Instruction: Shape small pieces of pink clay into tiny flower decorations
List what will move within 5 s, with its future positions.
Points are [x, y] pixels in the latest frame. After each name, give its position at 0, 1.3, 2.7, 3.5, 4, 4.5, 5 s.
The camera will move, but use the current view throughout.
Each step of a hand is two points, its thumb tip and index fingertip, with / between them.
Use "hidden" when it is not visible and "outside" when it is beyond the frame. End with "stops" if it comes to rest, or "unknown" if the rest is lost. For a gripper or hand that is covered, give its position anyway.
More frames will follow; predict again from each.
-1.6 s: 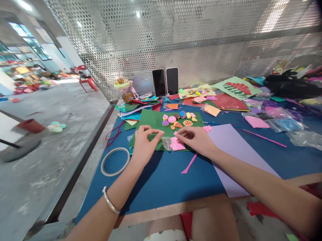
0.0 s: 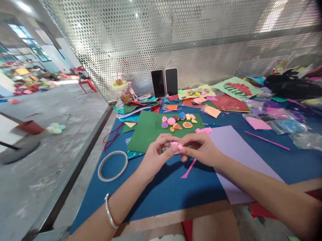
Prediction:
left hand: [180, 145]/[182, 143] [168, 146]/[169, 145] [165, 140]/[169, 132] [171, 144]/[174, 131] [174, 146]/[176, 132] [175, 147]/[176, 132] [162, 140]/[168, 134]
right hand: [179, 151]/[178, 151] [175, 142]/[174, 143] [177, 138]/[172, 132] [177, 137]/[172, 132] [177, 135]/[176, 134] stops

